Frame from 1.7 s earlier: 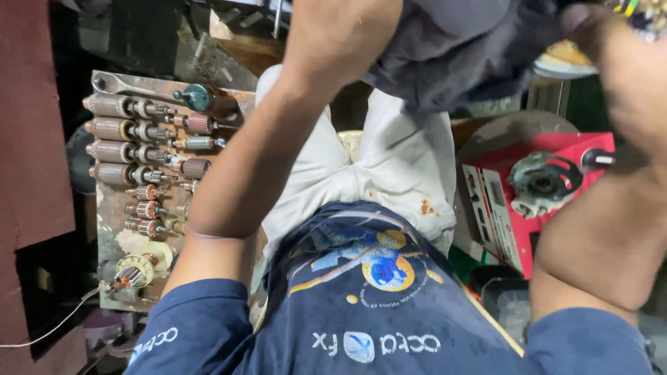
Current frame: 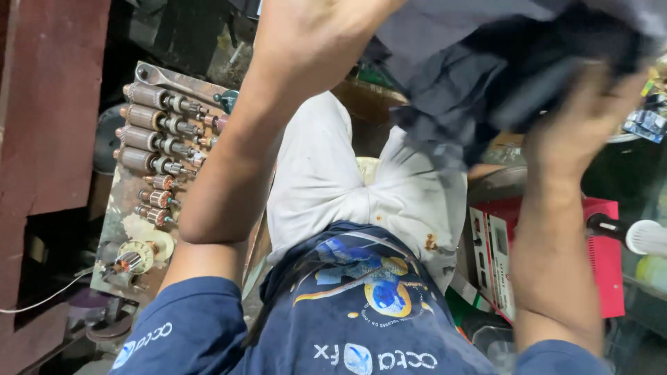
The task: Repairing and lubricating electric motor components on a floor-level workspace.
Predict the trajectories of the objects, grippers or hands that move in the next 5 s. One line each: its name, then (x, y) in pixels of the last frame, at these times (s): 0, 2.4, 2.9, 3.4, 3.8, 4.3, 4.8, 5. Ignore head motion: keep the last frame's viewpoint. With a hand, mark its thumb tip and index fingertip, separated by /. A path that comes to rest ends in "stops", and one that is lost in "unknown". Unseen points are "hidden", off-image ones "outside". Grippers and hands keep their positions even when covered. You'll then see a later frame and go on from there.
purple-grey cloth: (495, 68) (575, 89) (364, 61) outside outside outside outside outside
left hand: outside/(403, 8) (479, 162)/(433, 84) outside outside outside outside outside outside

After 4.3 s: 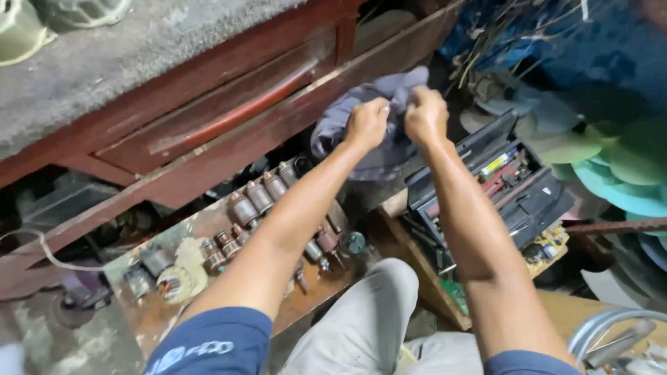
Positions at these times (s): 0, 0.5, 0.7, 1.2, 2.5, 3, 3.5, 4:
purple-grey cloth: (375, 125) (407, 120) (405, 113) (404, 111) (401, 96) (413, 119) (419, 138) (403, 141)
left hand: (384, 110)/(388, 107) (362, 100)/(352, 86) (369, 103)/(360, 94) (367, 112)/(350, 120) (382, 106)/(369, 119) (381, 110)/(380, 122) (369, 127)/(373, 139) (383, 123)/(375, 130)
right hand: (414, 103)/(408, 102) (458, 85)/(466, 83) (442, 99)/(443, 93) (470, 86)/(472, 81) (416, 105)/(413, 108) (399, 128)/(402, 122) (487, 133)/(479, 134) (462, 112)/(462, 115)

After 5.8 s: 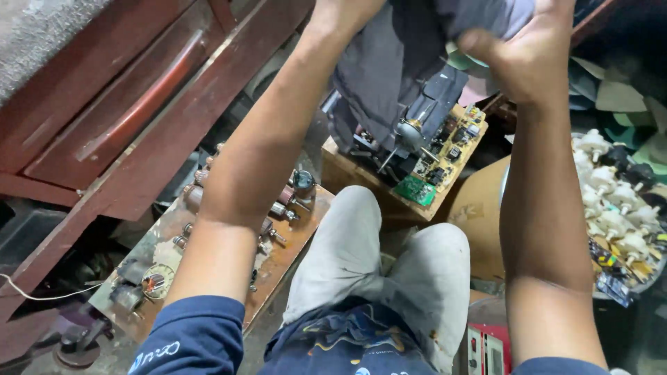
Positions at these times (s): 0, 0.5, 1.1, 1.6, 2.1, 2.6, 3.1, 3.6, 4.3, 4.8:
purple-grey cloth: (406, 52) (518, 176) (450, 183) (409, 184) (518, 230) (448, 312) (451, 263) stops
right hand: (461, 40)/outside (533, 188)/(538, 172) (476, 261)/(449, 244) (392, 244)/(403, 226) (516, 275)/(537, 248) (479, 325)/(488, 293) (542, 206)/(570, 182) outside outside outside

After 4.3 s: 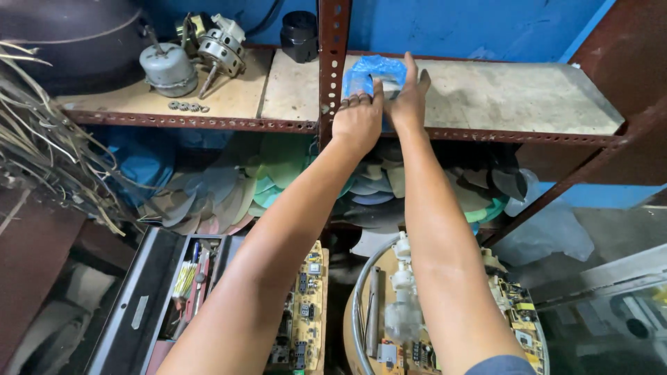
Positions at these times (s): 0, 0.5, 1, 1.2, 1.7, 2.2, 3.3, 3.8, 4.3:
blue plastic bag: (373, 76) (378, 76) (415, 82) (444, 113) (415, 340) outside outside outside outside
motor stator in cardboard sleeve: (388, 83) (390, 90) (426, 85) (459, 111) (427, 340) outside outside outside outside
left hand: (374, 110)/(375, 80) (371, 111)/(376, 77) (384, 124)/(381, 87) (392, 125)/(386, 104) (359, 295)/(411, 270) outside outside outside outside
right hand: (375, 87)/(410, 55) (388, 98)/(403, 70) (411, 89)/(446, 67) (442, 116)/(476, 89) (412, 351)/(445, 283) outside outside outside outside

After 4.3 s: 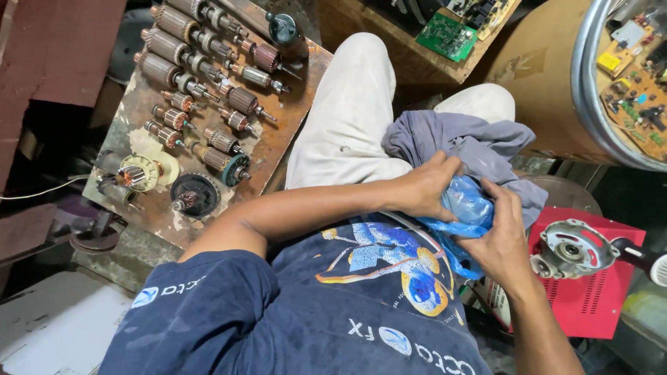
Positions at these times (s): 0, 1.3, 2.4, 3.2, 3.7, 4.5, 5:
blue plastic bag: (464, 214) (448, 200) (508, 199) (489, 249) (443, 113) (431, 106) (423, 99)
motor stator in cardboard sleeve: (467, 202) (436, 200) (489, 208) (453, 210) (461, 232) (463, 196) (463, 193)
left hand: (454, 223)/(458, 173) (425, 224)/(452, 188) (503, 218)/(504, 207) (466, 308)/(494, 316) (426, 82)/(446, 62) (416, 100)/(430, 92) (468, 220)/(470, 164)
right hand: (452, 230)/(484, 181) (468, 166)/(484, 139) (540, 201)/(493, 175) (507, 199)/(456, 189) (512, 212)/(471, 207) (521, 187)/(467, 170) (511, 194)/(474, 175)

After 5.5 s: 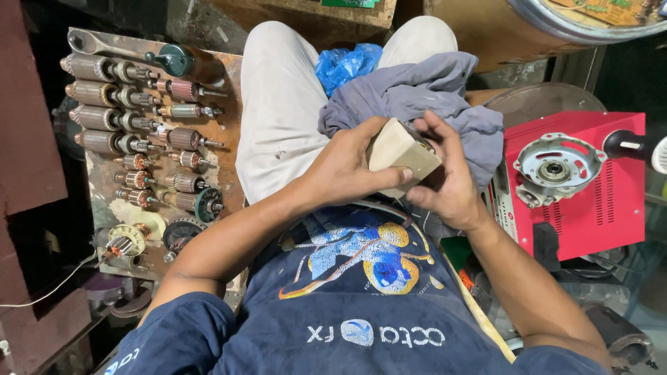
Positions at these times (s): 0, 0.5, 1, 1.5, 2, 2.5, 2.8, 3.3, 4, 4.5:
motor stator in cardboard sleeve: (403, 156) (399, 157) (399, 175) (428, 178) (397, 152) (406, 146) (406, 160) (393, 134) (373, 136) (375, 125)
left hand: (406, 177)/(399, 131) (404, 166)/(389, 142) (407, 173)/(408, 128) (434, 231)/(444, 151) (409, 186)/(406, 131) (407, 210)/(399, 95) (411, 197)/(409, 121) (385, 130)/(385, 78) (359, 116)/(380, 92) (375, 144)/(372, 90)
right hand: (405, 202)/(427, 115) (382, 196)/(406, 127) (400, 208)/(403, 134) (469, 133)/(411, 128) (434, 119)/(392, 128) (435, 126)/(401, 127) (430, 105)/(388, 105) (435, 101)/(396, 91) (401, 110)/(379, 84) (364, 167)/(392, 90)

